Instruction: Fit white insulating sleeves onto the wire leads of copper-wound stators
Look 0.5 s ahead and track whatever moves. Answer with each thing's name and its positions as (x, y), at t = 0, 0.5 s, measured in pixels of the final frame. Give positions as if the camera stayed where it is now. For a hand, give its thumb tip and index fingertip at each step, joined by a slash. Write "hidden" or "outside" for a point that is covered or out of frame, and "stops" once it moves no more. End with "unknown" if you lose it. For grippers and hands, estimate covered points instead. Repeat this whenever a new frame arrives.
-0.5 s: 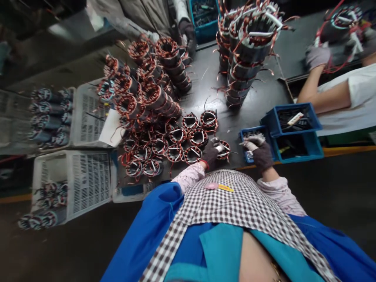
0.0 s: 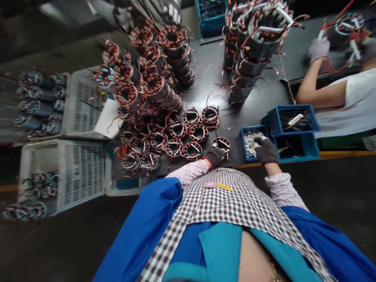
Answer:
right hand: (257, 142)/(254, 139) (224, 143)/(224, 144)

